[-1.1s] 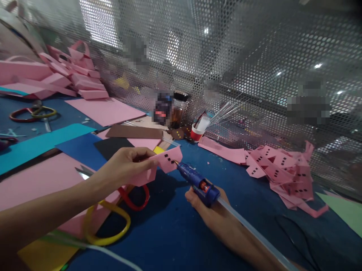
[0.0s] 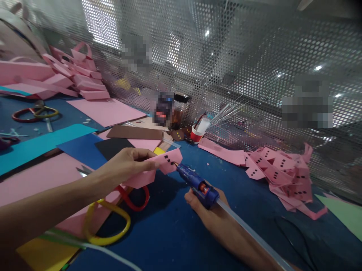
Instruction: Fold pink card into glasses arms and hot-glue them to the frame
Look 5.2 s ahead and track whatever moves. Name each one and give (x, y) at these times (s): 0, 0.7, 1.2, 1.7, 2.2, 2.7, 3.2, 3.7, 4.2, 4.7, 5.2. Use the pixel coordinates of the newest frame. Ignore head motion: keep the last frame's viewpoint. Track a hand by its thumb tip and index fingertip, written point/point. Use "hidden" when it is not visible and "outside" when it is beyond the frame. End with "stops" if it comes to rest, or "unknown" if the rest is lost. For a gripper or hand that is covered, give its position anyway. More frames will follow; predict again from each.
pink card strip with black dots: (157, 165) (165, 188) (168, 203) (165, 206) (165, 208) stops
blue hot glue gun: (199, 184) (233, 230) (234, 254) (229, 257) (228, 255) (226, 253) (224, 252) (221, 249) (220, 249) (218, 250) (223, 250)
left hand: (164, 166)/(159, 168) (177, 189)/(168, 189) (180, 207)/(180, 202) (177, 212)/(178, 205) (177, 214)/(178, 208) (178, 215)/(179, 209) (177, 217)/(178, 211) (176, 217)/(177, 210) (177, 218)/(178, 212) (176, 216)/(176, 211) (177, 214)/(176, 211)
right hand: (188, 193)/(192, 203) (214, 243)/(213, 247) (216, 268)/outside outside (213, 269)/outside (212, 270)/outside (210, 270)/outside (208, 270)/outside (208, 270)/(210, 263) outside/(210, 264) (210, 268)/outside

